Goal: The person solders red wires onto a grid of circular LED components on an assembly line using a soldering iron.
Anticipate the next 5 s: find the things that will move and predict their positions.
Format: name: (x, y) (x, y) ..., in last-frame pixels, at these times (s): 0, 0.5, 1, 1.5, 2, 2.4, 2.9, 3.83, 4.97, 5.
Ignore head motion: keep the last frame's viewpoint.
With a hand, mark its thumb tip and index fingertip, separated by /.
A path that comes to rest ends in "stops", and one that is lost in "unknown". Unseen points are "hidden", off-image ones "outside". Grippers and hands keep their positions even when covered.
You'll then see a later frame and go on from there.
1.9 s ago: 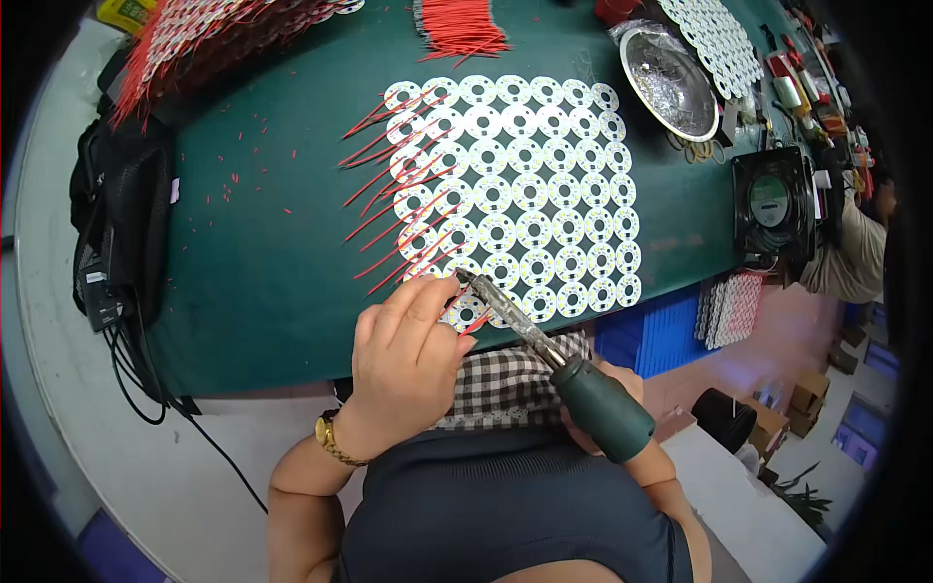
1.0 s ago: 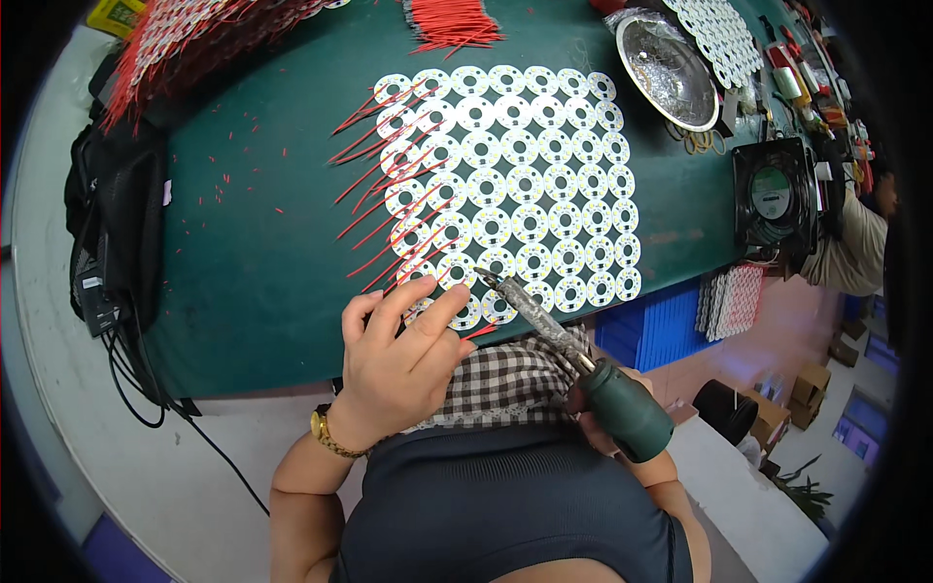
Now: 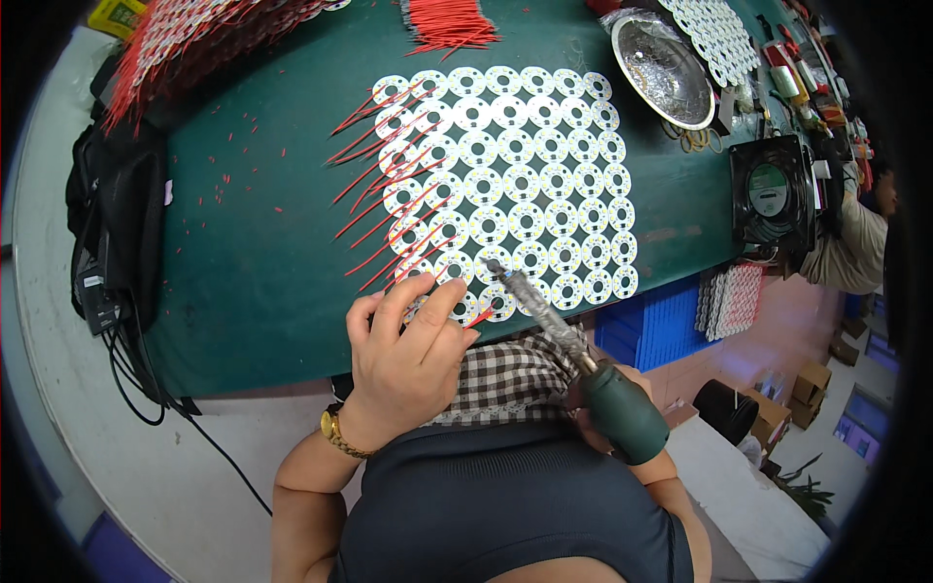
green soldering gun: (606, 391) (600, 386) (598, 388) (588, 401) (582, 405) (583, 406) (614, 401) (597, 412) (620, 405) (620, 405)
small bunch of red wires: (478, 318) (455, 328) (439, 306) (438, 305) (439, 304) (440, 302) (439, 303) (452, 326) (437, 344) (450, 348)
left hand: (466, 332)/(446, 340) (447, 341)/(433, 329) (421, 317)/(415, 330) (423, 313)/(414, 328) (425, 310)/(416, 324) (424, 312)/(419, 324) (427, 313)/(418, 325) (440, 335)/(430, 346) (415, 353)/(407, 350) (433, 354)/(427, 347)

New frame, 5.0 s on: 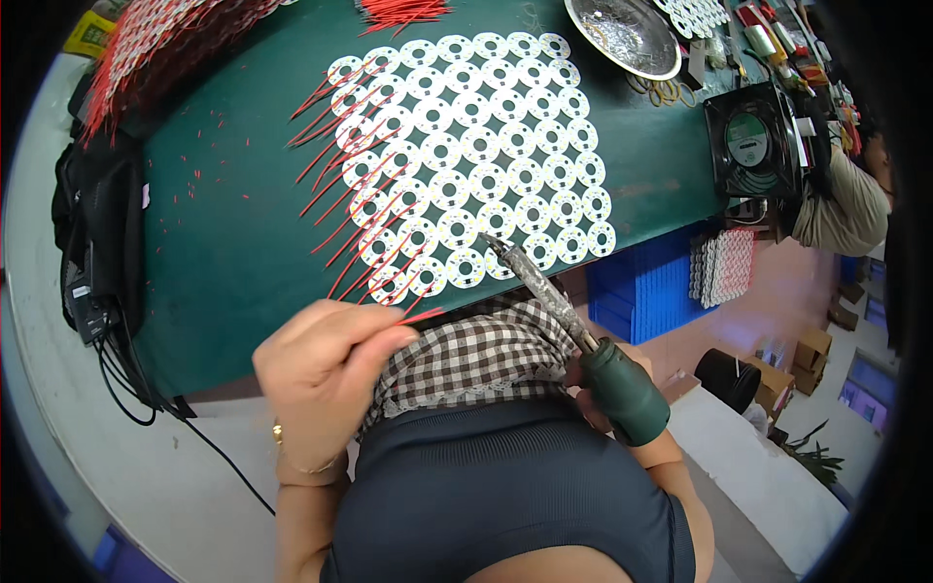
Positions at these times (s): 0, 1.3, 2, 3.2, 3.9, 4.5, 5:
green soldering gun: (612, 373) (592, 375) (583, 381) (609, 381) (603, 385) (643, 337) (672, 218)
panel of round white LED boards: (466, 154) (466, 154) (466, 154) (466, 154) (466, 154) (466, 154) (458, 185)
small bunch of red wires: (417, 318) (451, 276) (449, 275) (454, 273) (453, 275) hidden hidden
left hand: (401, 326)/(392, 318) (438, 284)/(426, 297) (437, 277)/(425, 299) (451, 290)/(434, 307) (446, 289)/(433, 306) (482, 281)/(446, 239) (465, 351)/(462, 241)
right hand: (564, 397)/(568, 367) (563, 384)/(569, 363) (572, 377)/(580, 366) (571, 403)/(579, 374) (577, 392)/(579, 383) (608, 374)/(597, 329) (641, 293)/(619, 217)

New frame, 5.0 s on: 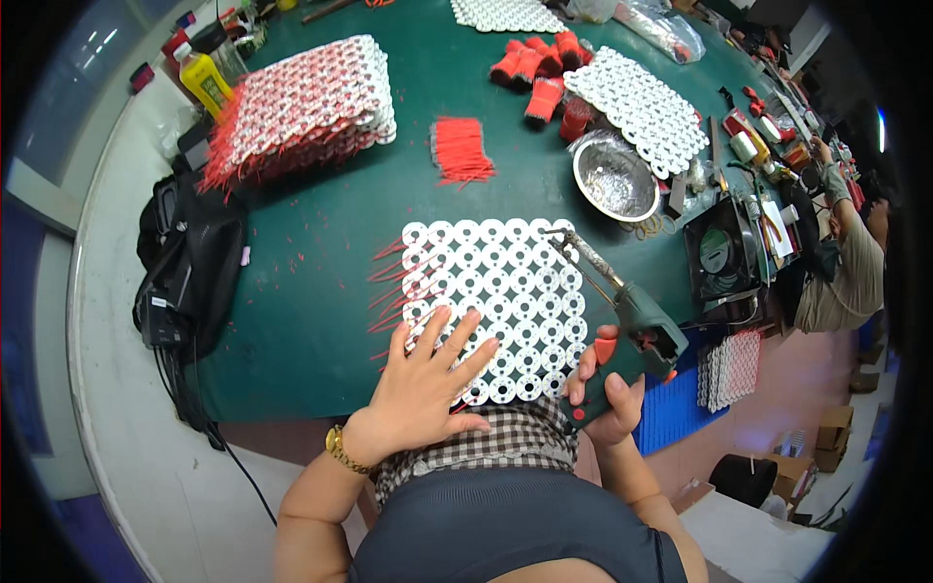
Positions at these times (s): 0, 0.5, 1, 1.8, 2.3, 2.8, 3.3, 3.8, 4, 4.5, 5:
green soldering gun: (639, 324) (633, 312) (613, 320) (637, 287) (678, 242) (645, 269) (685, 283) (582, 284) (565, 293) (547, 304) (546, 312)
small bunch of red wires: hidden hidden hidden hidden (460, 175) (483, 180) (449, 150) (438, 220) (440, 224) stops
left hand: (487, 426)/(492, 345) (457, 172)/(456, 169) (457, 176)/(462, 165) (456, 168)/(460, 163) (460, 172)/(463, 166) (480, 185)/(478, 176) (452, 148)/(439, 154) (436, 226)/(425, 228) (437, 228)/(428, 233) (439, 233)/(432, 237) (441, 234)/(433, 238)
right hand: (615, 377)/(603, 328) (602, 349)/(602, 313) (575, 363)/(580, 324) (601, 337)/(599, 296) (676, 306)/(651, 257) (675, 316)/(654, 280) (668, 356)/(641, 297) (557, 336)/(548, 296) (547, 345)/(537, 310) (542, 367)/(532, 325) (540, 376)/(528, 353)

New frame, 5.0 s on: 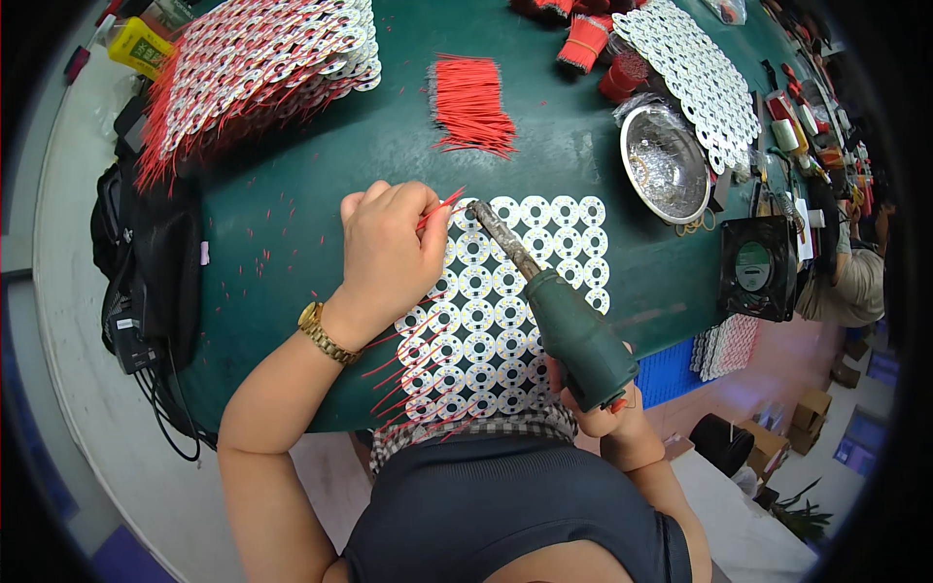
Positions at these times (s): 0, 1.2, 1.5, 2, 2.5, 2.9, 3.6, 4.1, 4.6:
green soldering gun: (569, 324) (574, 323) (584, 319) (616, 331) (585, 328) (583, 333) (622, 337) (621, 336) (580, 338)
small bunch of red wires: (445, 204) (446, 205) (448, 204) (447, 218) (456, 214) (454, 213) (455, 214) (444, 212) (446, 232)
left hand: (443, 212)/(432, 217) (447, 211)/(436, 216) (447, 211)/(436, 216) (454, 220)/(441, 227) (459, 222)/(443, 229) (458, 219)/(442, 229) (457, 219)/(441, 228) (435, 226)/(424, 222) (448, 241)/(433, 249)
right hand: (554, 398)/(545, 372) (551, 400)/(553, 338) (563, 392)/(553, 325) (604, 412)/(580, 324) (569, 407)/(563, 345) (562, 410)/(561, 348) (604, 415)/(579, 330) (612, 408)/(586, 331) (555, 408)/(553, 395)

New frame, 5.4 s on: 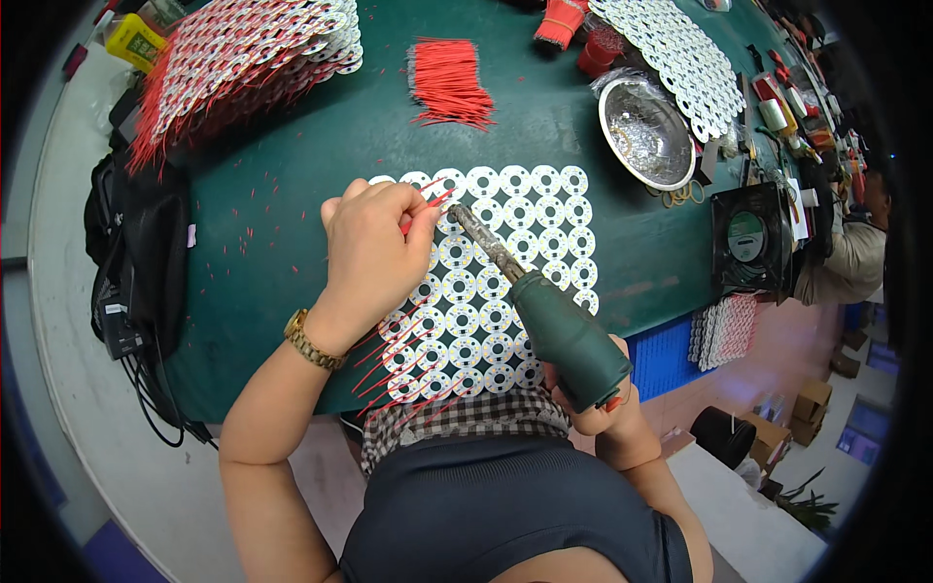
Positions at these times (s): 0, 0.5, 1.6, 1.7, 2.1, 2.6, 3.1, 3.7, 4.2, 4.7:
green soldering gun: (557, 324) (604, 324) (589, 328) (588, 328) (580, 324) (570, 333) (567, 337) (567, 338) (630, 346) (596, 365)
small bunch of red wires: (432, 206) (430, 204) (433, 232) (433, 233) (435, 232) (437, 231) (438, 232) (436, 233) (433, 233) (442, 242)
left hand: (431, 214)/(417, 223) (432, 212)/(415, 220) (432, 234)/(414, 242) (432, 234)/(413, 246) (434, 234)/(415, 246) (431, 235)/(412, 246) (429, 237)/(411, 244) (433, 236)/(415, 243) (426, 238)/(408, 242) (436, 243)/(413, 249)
right hand: (546, 394)/(539, 369) (580, 408)/(570, 316) (571, 411)/(557, 334) (574, 409)/(557, 334) (572, 406)/(554, 342) (552, 405)/(548, 377) (547, 410)/(542, 377) (549, 413)/(543, 366) (623, 435)/(591, 338) (583, 444)/(546, 356)

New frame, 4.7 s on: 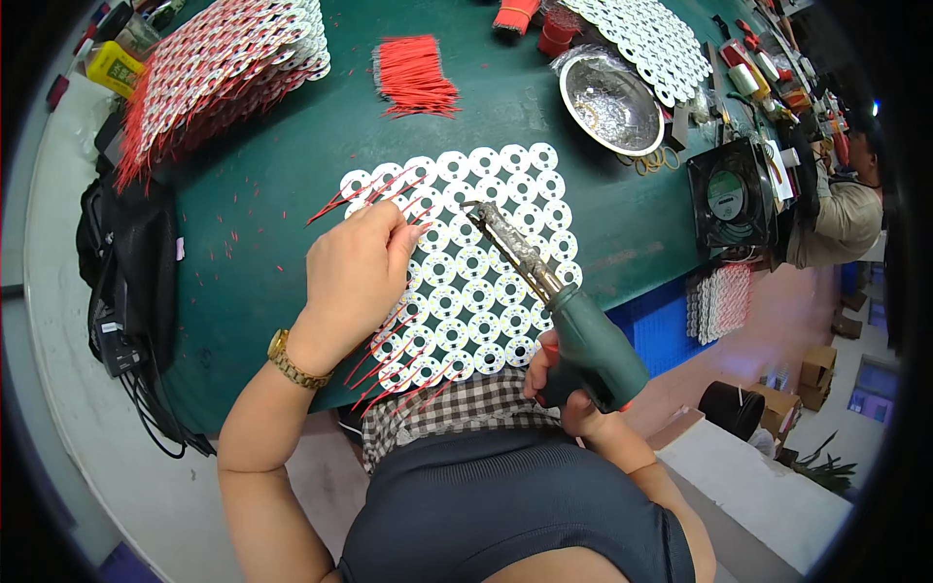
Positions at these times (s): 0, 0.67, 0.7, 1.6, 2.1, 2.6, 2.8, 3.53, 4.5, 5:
green soldering gun: (586, 335) (570, 333) (569, 333) (549, 343) (546, 346) (578, 342) (615, 317) (556, 301) (533, 312) (605, 337)
small bunch of red wires: (420, 229) (412, 222) (411, 223) (418, 230) (422, 228) (420, 227) (422, 228) (434, 249) (434, 244) (430, 227)
left hand: (414, 230)/(393, 239) (408, 233)/(389, 243) (408, 234)/(389, 244) (416, 235)/(395, 246) (416, 234)/(399, 244) (413, 234)/(395, 245) (417, 236)/(396, 245) (429, 258)/(410, 248) (431, 251)/(415, 241) (425, 239)/(410, 234)
right hand: (582, 416)/(536, 334) (561, 411)/(522, 330) (558, 411)/(520, 332) (517, 408)/(514, 371) (514, 409)/(512, 369) (552, 416)/(541, 335) (606, 396)/(564, 313) (546, 385)/(524, 320) (532, 385)/(517, 363) (587, 417)/(544, 320)

